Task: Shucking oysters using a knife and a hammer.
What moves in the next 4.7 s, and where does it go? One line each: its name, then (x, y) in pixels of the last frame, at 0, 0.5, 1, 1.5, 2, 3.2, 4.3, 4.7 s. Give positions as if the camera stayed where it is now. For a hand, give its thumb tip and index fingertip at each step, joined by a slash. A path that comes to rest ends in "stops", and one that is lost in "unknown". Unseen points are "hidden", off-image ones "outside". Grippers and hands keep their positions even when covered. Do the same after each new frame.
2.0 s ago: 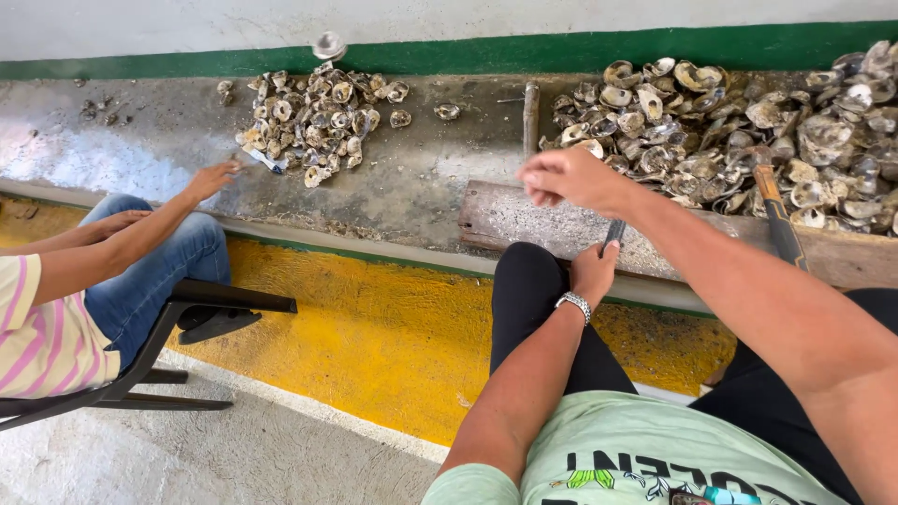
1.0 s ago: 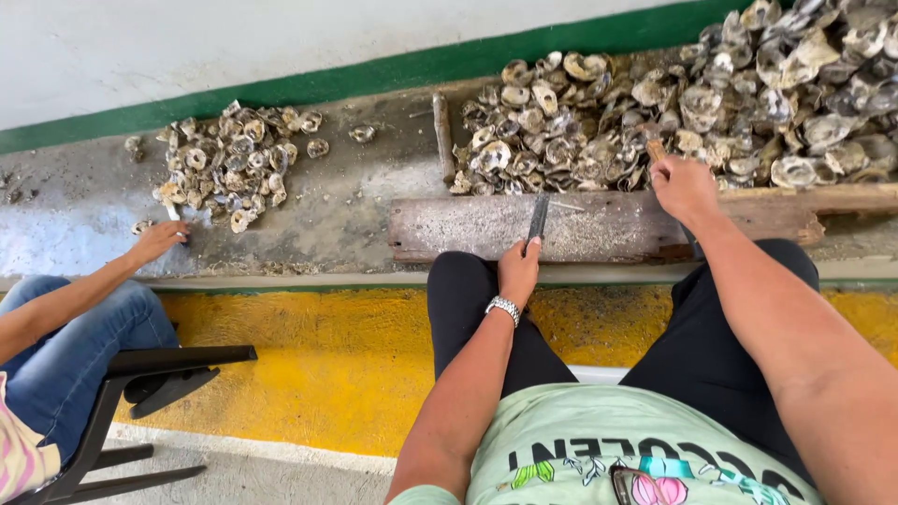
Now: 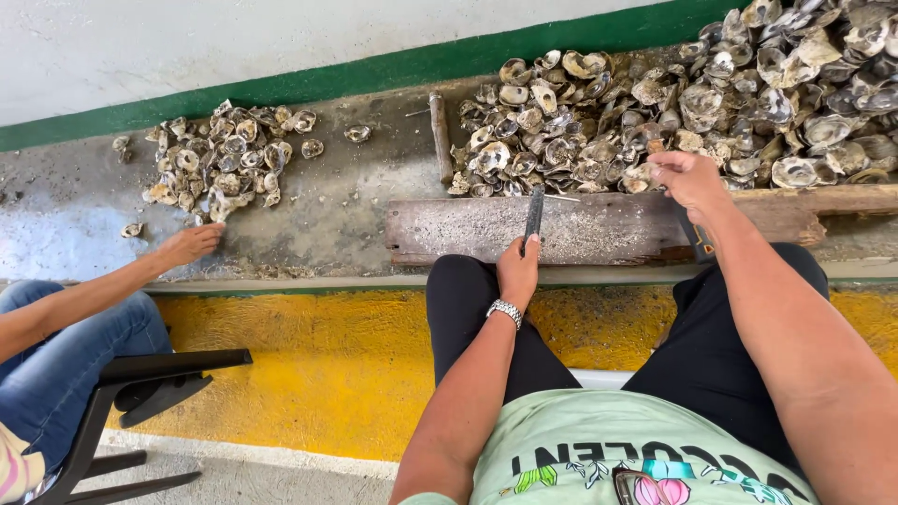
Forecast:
dark flat knife-like tool with a nail at its tip: (533, 222) (526, 218) (522, 217) (552, 226) (552, 224) (556, 222) (569, 216) (572, 214)
hammer with orange and black handle: (685, 217) (685, 217) (685, 217) (670, 205) (650, 269) (646, 310) (675, 372) (648, 365)
small grey-white oyster shell: (640, 177) (582, 213) (595, 226) stops
left hand: (535, 237)/(535, 248) (529, 236)/(527, 241) (526, 236)/(524, 239) (549, 250)/(534, 237) (547, 248)/(532, 234) (551, 248)/(536, 230) (562, 241)/(544, 223) (565, 242)/(546, 223)
right hand: (653, 173)/(649, 161) (602, 217)/(586, 213) (634, 205)/(632, 195) (669, 202)/(688, 192) (639, 226)/(638, 227) (633, 263)/(630, 261) (646, 277)/(636, 278) (644, 278)/(635, 275)

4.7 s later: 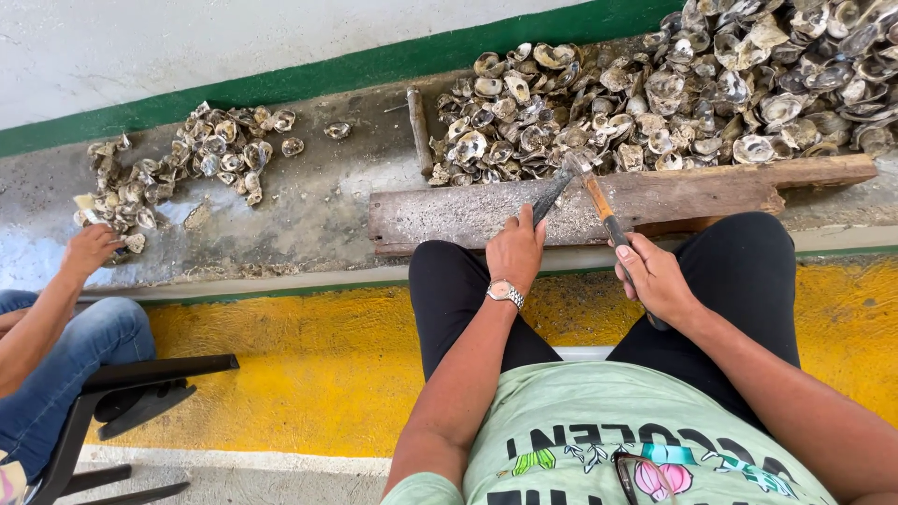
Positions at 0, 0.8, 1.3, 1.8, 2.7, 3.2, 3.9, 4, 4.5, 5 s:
dark flat knife-like tool with a nail at its tip: (550, 195) (548, 199) (550, 199) (550, 199) (551, 201) (550, 203) (551, 200) (550, 200) (550, 199) (531, 198)
hammer with orange and black handle: (615, 231) (608, 235) (613, 228) (612, 229) (610, 233) (605, 239) (613, 233) (607, 236) (611, 224) (633, 161)
right hand: (620, 249)/(612, 248) (615, 254)/(608, 251) (623, 250)/(611, 242) (620, 250)/(608, 243) (618, 255)/(608, 245) (615, 258)/(606, 251) (621, 253)/(610, 246) (616, 254)/(606, 255) (617, 241)/(618, 243) (641, 177)/(663, 176)

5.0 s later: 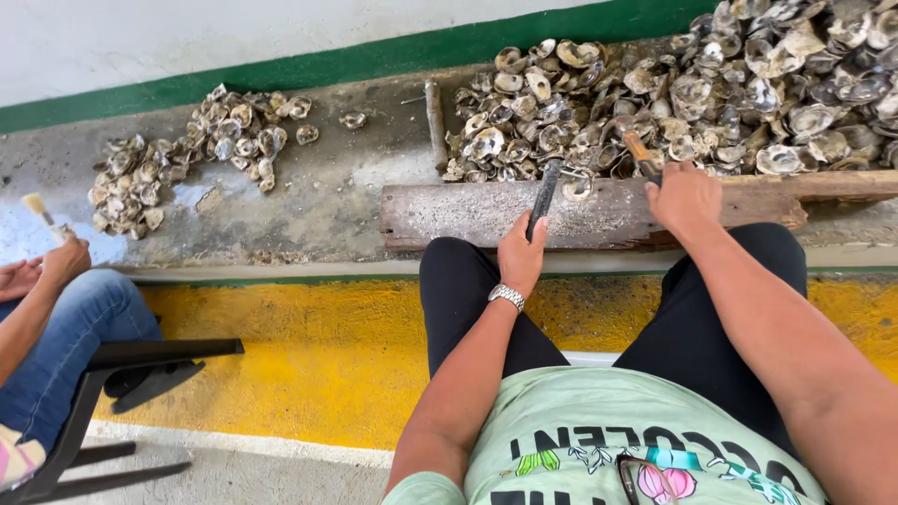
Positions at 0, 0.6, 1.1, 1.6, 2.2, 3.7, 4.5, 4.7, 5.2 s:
dark flat knife-like tool with a nail at its tip: (542, 201) (568, 210) (575, 213) (531, 200) (524, 209) stops
small grey-white oyster shell: (577, 189) (602, 203) (615, 204) (608, 200) (580, 194) hidden hidden hidden hidden
small round oyster shell: hidden hidden hidden hidden hidden hidden (685, 137) (690, 138) (672, 161)
left hand: (544, 219)/(534, 210) (564, 232)/(551, 214) (567, 236)/(556, 215) (534, 221)/(527, 215) (527, 225)/(530, 240) (529, 221)/(533, 231) (529, 223)/(532, 232) stops
right hand: (652, 185)/(675, 184) (605, 200)/(605, 207) (614, 198)/(613, 213) (610, 198)/(606, 209) (587, 191)/(597, 185) (699, 131)/(693, 130) (682, 152)/(682, 145) (686, 144)/(695, 135) (666, 159)/(671, 151)

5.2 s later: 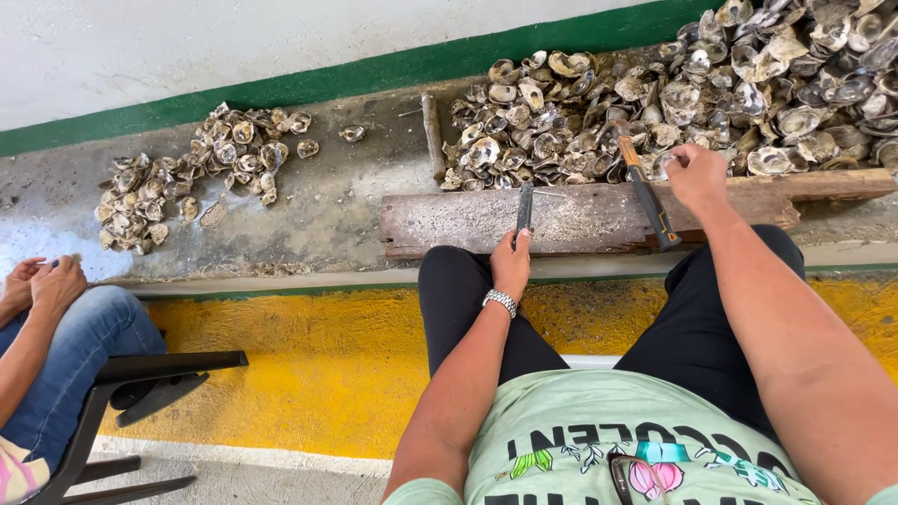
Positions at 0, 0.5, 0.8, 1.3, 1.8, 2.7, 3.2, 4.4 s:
dark flat knife-like tool with a nail at its tip: (523, 213) (519, 213) (517, 212) (513, 216) (546, 225) (530, 219) (534, 220) (554, 223)
hammer with orange and black handle: (643, 187) (643, 187) (643, 187) (643, 187) (638, 186) (635, 248) (621, 269) (614, 272)
small round oyster shell: (671, 164) (581, 214) (570, 207) (568, 216) stops
left hand: (525, 231)/(528, 237) (521, 231)/(523, 237) (519, 230)/(519, 235) (517, 233)/(517, 237) (542, 245)/(533, 240) (530, 241)/(518, 235) (532, 240)/(522, 235) (543, 249)/(530, 233)
right hand: (667, 162)/(672, 154) (580, 209)/(579, 200) (580, 207)/(572, 190) (583, 200)/(577, 182) (633, 202)/(657, 179) (630, 253)/(633, 262) (614, 273)/(619, 279) (618, 285)/(625, 262)

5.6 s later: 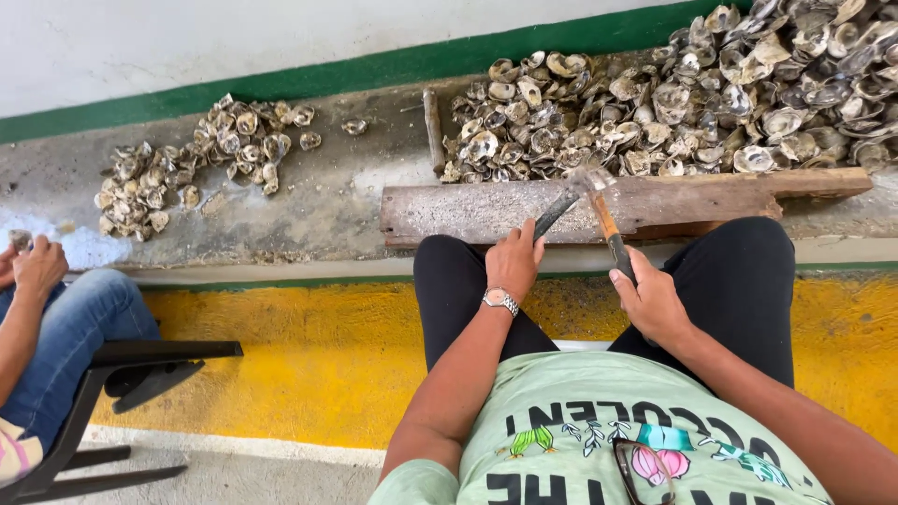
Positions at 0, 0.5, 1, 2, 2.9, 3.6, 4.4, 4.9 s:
dark flat knife-like tool with a nail at its tip: (554, 213) (555, 212) (556, 214) (556, 214) (556, 212) (518, 200) stops
hammer with orange and black handle: (617, 247) (609, 248) (613, 252) (621, 236) (616, 155) stops
small round oyster shell: (574, 195) (574, 195) (574, 195) (574, 195) (586, 182) (572, 187) (295, 45) hidden
left hand: (543, 239)/(531, 223) (545, 239)/(531, 222) (545, 242)/(533, 222) (545, 241)/(532, 220) (552, 231)/(534, 226) (521, 216)/(514, 221) stops
right hand: (613, 273)/(618, 250) (608, 276)/(611, 254) (609, 278)/(611, 258) (614, 262)/(619, 241) (590, 190)/(587, 174) (587, 193)/(580, 186) (420, 84)/(416, 70) (607, 193)/(603, 189)

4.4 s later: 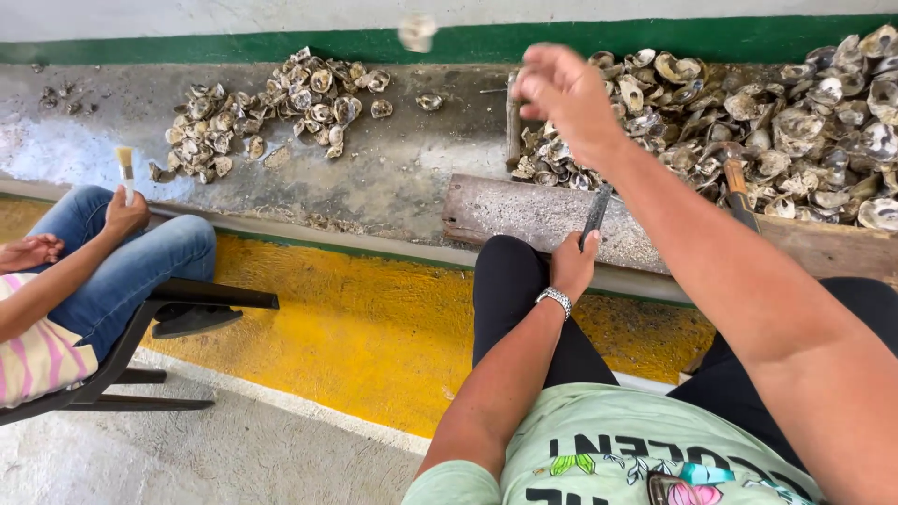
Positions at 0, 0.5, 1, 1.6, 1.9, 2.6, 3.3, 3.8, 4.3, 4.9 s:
small grey oyster shell: hidden hidden hidden hidden hidden hidden hidden hidden (667, 155) (638, 209)
right hand: (531, 86)/(528, 69) (704, 227)/(698, 220) (818, 233)/(858, 225) (849, 237)/outside (860, 235)/(895, 244) (796, 242)/(832, 252) (759, 209)/(762, 192) (687, 177)/(691, 156) (676, 162)/(676, 152) (647, 204)/(643, 187)

